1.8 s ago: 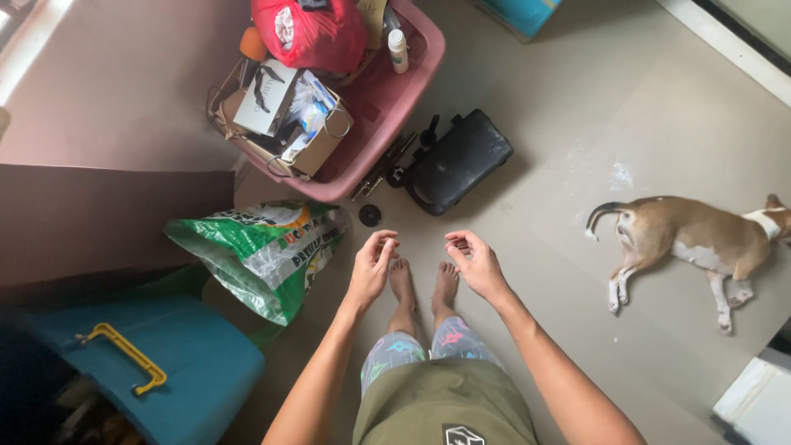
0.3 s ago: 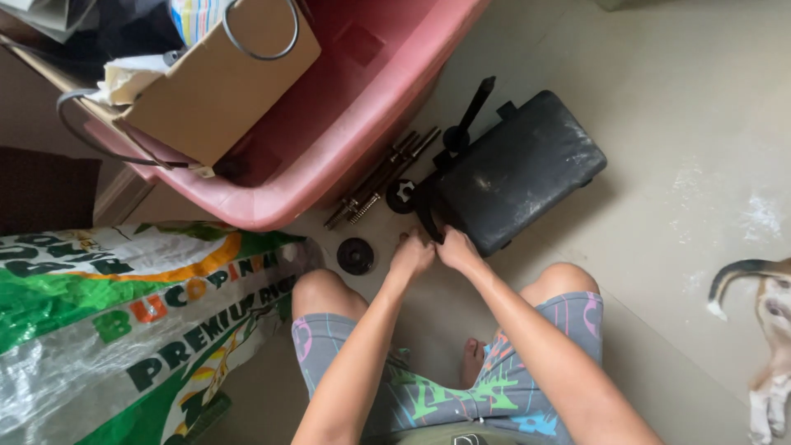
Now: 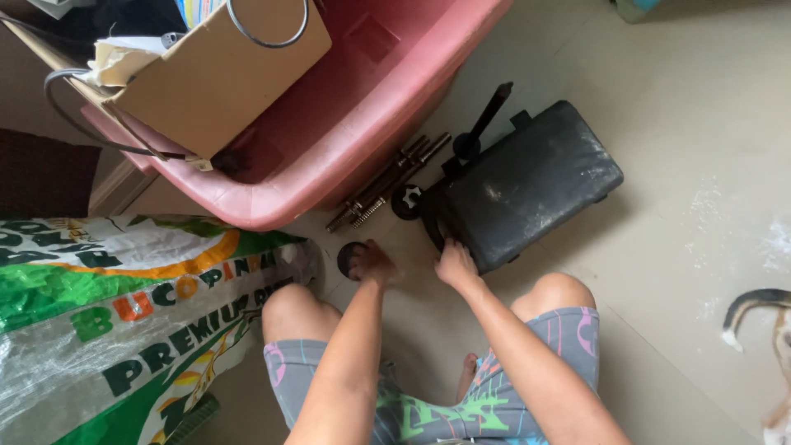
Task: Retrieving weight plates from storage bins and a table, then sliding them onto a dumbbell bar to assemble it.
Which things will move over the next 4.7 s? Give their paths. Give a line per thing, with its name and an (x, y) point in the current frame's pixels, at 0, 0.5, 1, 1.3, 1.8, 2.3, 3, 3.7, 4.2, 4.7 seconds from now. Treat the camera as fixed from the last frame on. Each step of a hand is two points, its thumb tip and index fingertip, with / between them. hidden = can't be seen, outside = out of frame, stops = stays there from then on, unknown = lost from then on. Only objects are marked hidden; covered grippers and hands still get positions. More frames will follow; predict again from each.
small black weight plate: (353, 260) (355, 254) (354, 253) (394, 241) (484, 236) hidden hidden hidden hidden hidden
left hand: (388, 257)/(372, 241) (371, 267)/(353, 235) (375, 268)/(351, 238) (414, 259)/(386, 218) (476, 269)/(450, 197) outside unknown
right hand: (435, 261)/(449, 233) (431, 264)/(446, 233) (429, 260)/(444, 230) (428, 228)/(418, 238) (476, 206)/(447, 218) (738, 310)/(694, 269) unknown

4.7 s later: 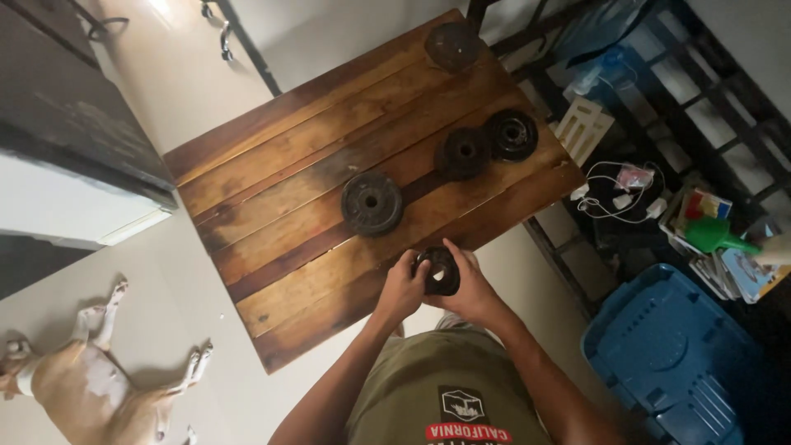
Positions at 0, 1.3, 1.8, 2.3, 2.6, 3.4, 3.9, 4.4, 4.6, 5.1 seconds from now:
small black weight plate: (436, 273) (514, 127) (516, 147) (467, 207) (456, 206) (452, 206) (459, 268) hidden hidden hidden
left hand: (426, 262)/(422, 259) (471, 224)/(470, 222) (470, 229)/(468, 229) (446, 236)/(441, 234) (440, 253)/(435, 248) (428, 272)/(427, 269) (395, 408)/(399, 395) outside outside outside
right hand: (424, 300)/(448, 239) (509, 148)/(512, 106) (512, 178)/(502, 139) (476, 237)/(447, 203) (466, 234)/(434, 207) (449, 228)/(428, 205) (408, 382)/(381, 380) outside outside outside

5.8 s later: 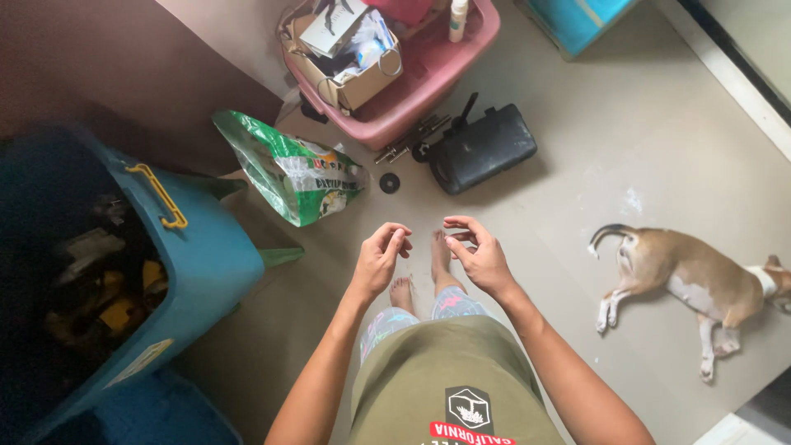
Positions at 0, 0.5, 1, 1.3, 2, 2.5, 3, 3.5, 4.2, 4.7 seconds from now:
small black weight plate: (389, 183) (389, 183) (389, 183) (389, 183) (391, 178) (390, 179) (399, 176) (413, 169) (455, 181) (472, 218)
left hand: (403, 233)/(410, 237) (391, 152)/(399, 157) (382, 156)/(387, 160) (388, 162)/(386, 165) (390, 176)/(380, 175) (392, 175)/(376, 169) (396, 167)/(390, 166) (410, 159)/(405, 160) (455, 159)/(450, 162) (479, 191)/(474, 193)
right hand: (448, 240)/(447, 220) (421, 151)/(416, 139) (398, 164)/(396, 158) (399, 171)/(400, 166) (396, 182)/(407, 173) (391, 179)/(389, 179) (398, 167)/(399, 172) (413, 157)/(414, 160) (465, 166)/(459, 169) (495, 208)/(484, 207)

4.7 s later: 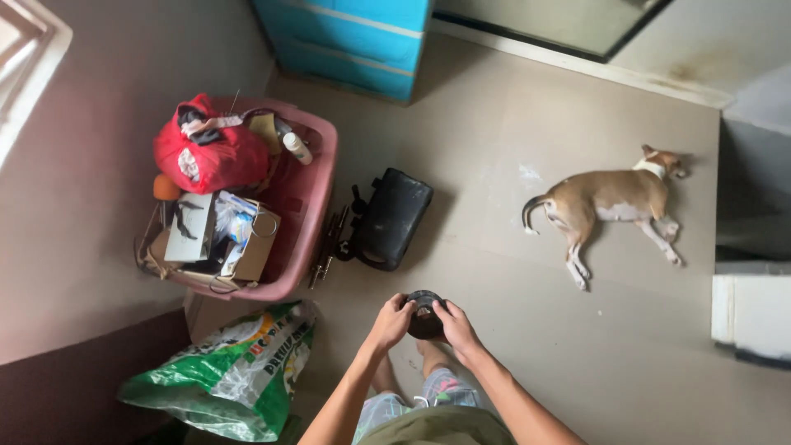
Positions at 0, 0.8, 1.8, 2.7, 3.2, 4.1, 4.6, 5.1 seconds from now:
small black weight plate: (424, 314) outside outside outside outside outside stops
left hand: (413, 298)/(410, 296) outside/(551, 442) outside outside outside outside outside outside
right hand: (436, 303)/(426, 305) outside outside outside outside outside outside outside

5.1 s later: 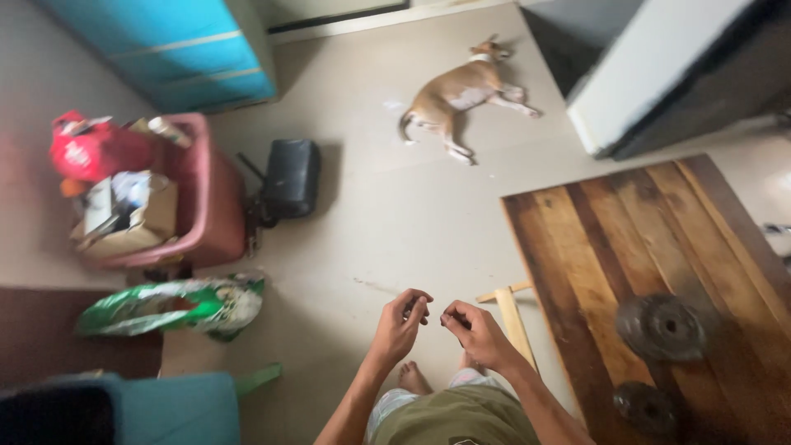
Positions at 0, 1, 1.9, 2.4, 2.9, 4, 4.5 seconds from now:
left hand: (424, 298)/(431, 302) (275, 234)/(283, 234) (170, 158)/(178, 161) (191, 165)/(197, 168) (249, 212)/(247, 215) (279, 245)/(278, 246) (274, 238)/(273, 242)
right hand: (444, 319)/(444, 324) (293, 213)/(304, 219) (183, 150)/(191, 157) (194, 159)/(206, 162) (238, 202)/(247, 205) (272, 219)/(264, 208) (271, 218)/(260, 205)

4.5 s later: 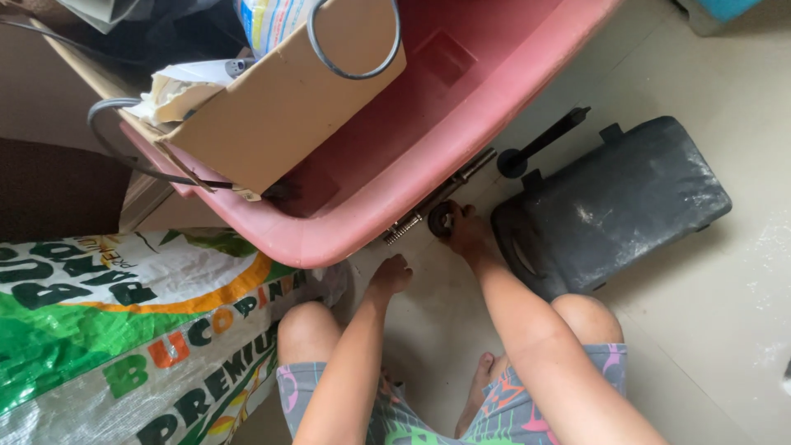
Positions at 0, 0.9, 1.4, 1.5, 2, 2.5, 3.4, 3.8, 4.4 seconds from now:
small black weight plate: (445, 221) (441, 239) (427, 254) (425, 257) (412, 259) (413, 254) (527, 370) hidden hidden
silver star-shaped dumbbell collar: (447, 220) (446, 240) (438, 253) (444, 247) (457, 242) (457, 234) (448, 266) stops
left hand: (409, 270)/(402, 266) (407, 284)/(400, 279) (426, 250)/(420, 243) (422, 251)/(415, 233) (411, 250)/(402, 240) (410, 246)/(406, 237) (513, 320)/(522, 324) unknown
right hand: (441, 240)/(451, 200) (435, 265)/(453, 219) (421, 274)/(426, 249) (425, 258)/(434, 249) (449, 258)/(465, 232) (454, 254)/(458, 226) (544, 354)/(520, 355) unknown

